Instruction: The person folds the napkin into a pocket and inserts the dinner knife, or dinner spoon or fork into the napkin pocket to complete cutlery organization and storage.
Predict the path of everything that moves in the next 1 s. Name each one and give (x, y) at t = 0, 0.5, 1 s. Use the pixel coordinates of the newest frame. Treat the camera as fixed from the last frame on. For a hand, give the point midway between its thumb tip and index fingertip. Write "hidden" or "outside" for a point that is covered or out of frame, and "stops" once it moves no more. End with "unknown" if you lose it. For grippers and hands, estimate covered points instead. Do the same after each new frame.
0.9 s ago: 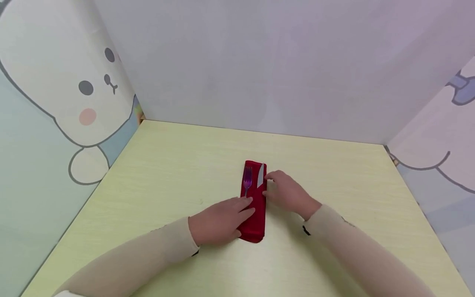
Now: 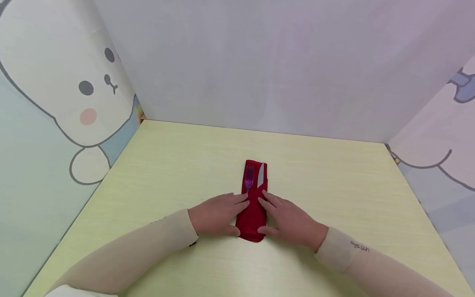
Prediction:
red folded napkin: (254, 202) (254, 201) (257, 188)
silver dinner knife: (260, 176) (261, 176) (263, 165)
purple metallic fork: (249, 181) (249, 181) (252, 169)
left hand: (244, 221) (245, 223) (249, 207)
right hand: (260, 217) (259, 222) (263, 208)

